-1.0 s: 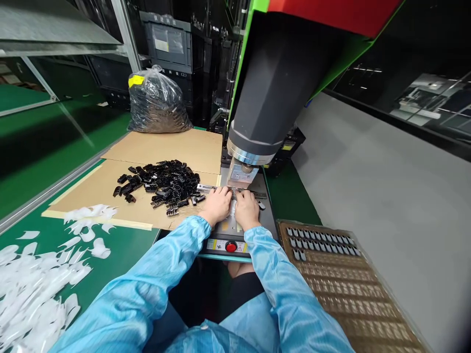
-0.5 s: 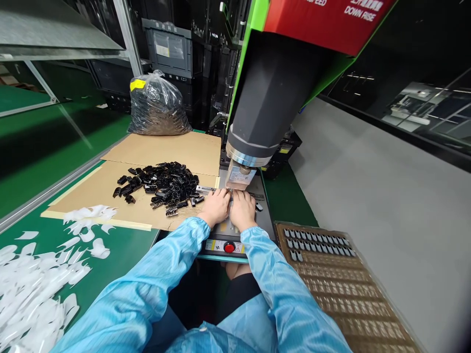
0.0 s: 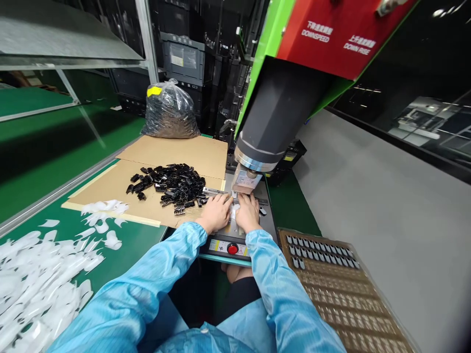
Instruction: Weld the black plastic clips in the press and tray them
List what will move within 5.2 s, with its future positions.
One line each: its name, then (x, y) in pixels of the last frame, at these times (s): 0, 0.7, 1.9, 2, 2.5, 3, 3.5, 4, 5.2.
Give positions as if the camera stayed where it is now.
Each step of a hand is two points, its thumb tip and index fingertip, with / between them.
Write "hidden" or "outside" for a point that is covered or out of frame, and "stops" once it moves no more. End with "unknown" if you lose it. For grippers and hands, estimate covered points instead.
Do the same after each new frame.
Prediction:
black plastic clip: hidden (187, 212) (235, 196) (237, 196) (236, 195) hidden hidden hidden (232, 224)
black plastic clip: hidden (205, 201) (240, 196) (241, 196) (241, 196) hidden hidden hidden (239, 224)
left hand: (231, 212)/(234, 199) (188, 216)/(186, 213) (236, 198)/(235, 194) (236, 199)/(236, 195) (219, 222)/(221, 208) (197, 239)/(210, 221) (220, 235)/(220, 212) (235, 232)/(234, 213) (234, 232)/(231, 224)
right hand: (240, 208)/(239, 195) (206, 207)/(209, 200) (241, 200)/(240, 196) (241, 200)/(240, 196) (257, 226)/(256, 215) (267, 251)/(262, 233) (243, 224)/(244, 212) (244, 224)/(244, 212) (236, 230)/(237, 220)

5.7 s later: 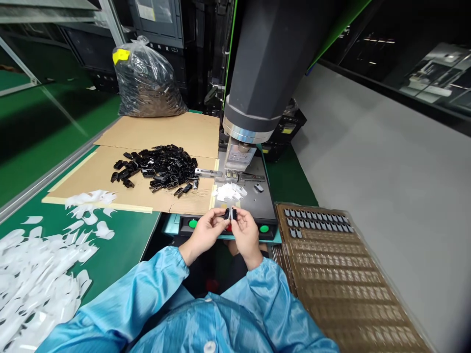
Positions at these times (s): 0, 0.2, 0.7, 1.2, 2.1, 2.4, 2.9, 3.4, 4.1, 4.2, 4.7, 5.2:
black plastic clip: (227, 213) (226, 214) (227, 215) (224, 215) (227, 220) (227, 222) (227, 223) (227, 222) (228, 229) (228, 230) (229, 224) (255, 229)
black plastic clip: (234, 213) (233, 214) (234, 216) (237, 216) (240, 218) (240, 219) (240, 219) (238, 222) (241, 223) (241, 223) (245, 225) (264, 235)
left hand: (229, 221)/(227, 212) (229, 221)/(227, 212) (230, 222)/(226, 214) (223, 215)/(227, 211) (225, 220)/(229, 213) (226, 220)/(230, 214) (226, 221)/(231, 214) (225, 221)/(229, 214) (227, 224)/(229, 220) (227, 225)/(230, 222) (227, 223)/(226, 217) (231, 229)/(229, 225)
right hand: (230, 219)/(234, 209) (230, 219)/(234, 210) (230, 221)/(235, 212) (237, 217)/(238, 206) (238, 219)/(239, 213) (238, 221)/(243, 219) (239, 222)/(243, 222) (234, 225)/(241, 218) (239, 224)/(238, 217) (239, 225)/(238, 218) (240, 228)/(241, 216) (254, 234)/(256, 228)

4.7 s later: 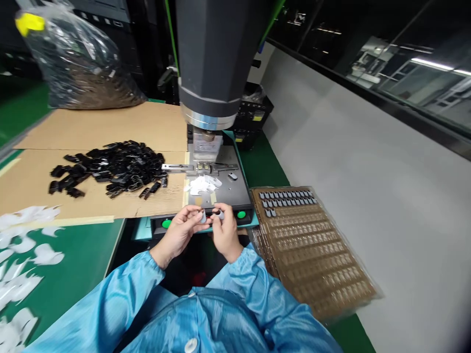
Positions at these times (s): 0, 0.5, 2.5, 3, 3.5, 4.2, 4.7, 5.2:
black plastic clip: (203, 216) (229, 216) (280, 212) stops
black plastic clip: (219, 214) (238, 220) (284, 214) stops
left hand: (202, 215)/(201, 209) (207, 221)/(206, 217) (144, 202)/(137, 202) (169, 206)/(166, 202) (197, 195)/(198, 193) (198, 171)/(197, 172) (205, 174)/(205, 167) (184, 184)/(182, 174)
right hand: (217, 218)/(216, 206) (232, 220)/(232, 215) (283, 214)/(285, 212) (267, 198)/(266, 194) (221, 184)/(220, 180) (223, 175)/(219, 173) (210, 174)/(207, 164) (206, 176)/(203, 167)

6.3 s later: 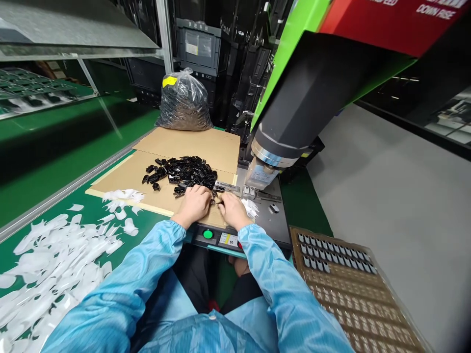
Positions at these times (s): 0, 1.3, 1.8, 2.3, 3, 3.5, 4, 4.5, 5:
black plastic clip: (211, 201) (219, 210) (246, 191) (248, 193) (248, 191) hidden hidden hidden (247, 191)
black plastic clip: (218, 200) (252, 193) (252, 192) (253, 193) (254, 193) hidden hidden hidden (258, 195)
left hand: (210, 199)/(211, 199) (216, 215)/(218, 215) (245, 193)/(246, 191) (248, 201)/(249, 190) (206, 232)/(220, 218) (212, 226)/(214, 211) (223, 212)/(224, 202) (227, 207)/(227, 199) (246, 196)/(246, 188)
right hand: (221, 204)/(219, 200) (253, 198)/(253, 191) (255, 202)/(253, 191) (255, 202)/(253, 191) (281, 252)/(277, 230) (276, 239)/(274, 229) (260, 222)/(261, 209) (255, 222)/(253, 208) (256, 198)/(260, 190)

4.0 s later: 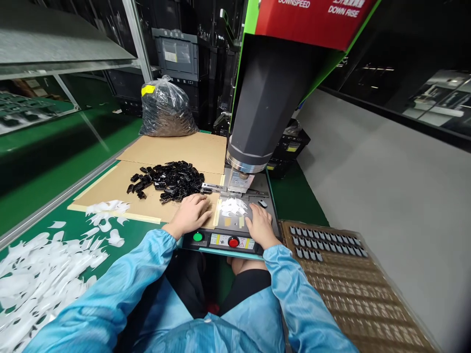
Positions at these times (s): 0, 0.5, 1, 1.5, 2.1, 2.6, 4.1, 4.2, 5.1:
black plastic clip: hidden hidden (233, 188) (231, 202) (228, 225) (229, 227) (226, 231) (226, 231) (228, 234)
black plastic clip: hidden hidden (244, 191) (243, 189) (235, 225) (236, 228) (237, 232) (237, 232) (242, 239)
left hand: (210, 211)/(211, 202) (214, 206)/(214, 199) (233, 194)/(233, 186) unknown
right hand: (249, 218)/(249, 205) (243, 218)/(240, 205) (243, 194)/(246, 187) (243, 192)/(243, 190) (233, 230)/(235, 221) (232, 232)/(235, 224) (240, 231)/(237, 223) (239, 231)/(237, 223) unknown

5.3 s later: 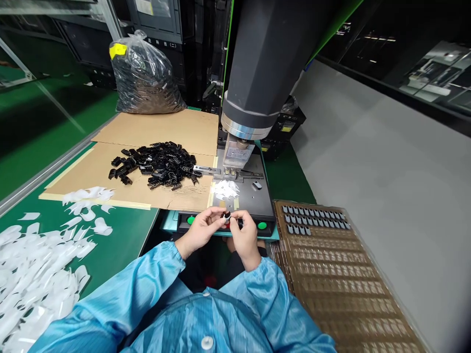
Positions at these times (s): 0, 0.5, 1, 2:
black plastic clip: (227, 215) (226, 218) (227, 218) (227, 224)
black plastic clip: (240, 223) (240, 224) (241, 223) (233, 231)
left hand: (225, 220)/(226, 211) (227, 224)/(228, 214) (227, 224)/(228, 215) (225, 224)/(222, 220)
right hand: (232, 218)/(232, 217) (233, 218)/(232, 220) (234, 219)/(233, 220) (226, 229)/(227, 219)

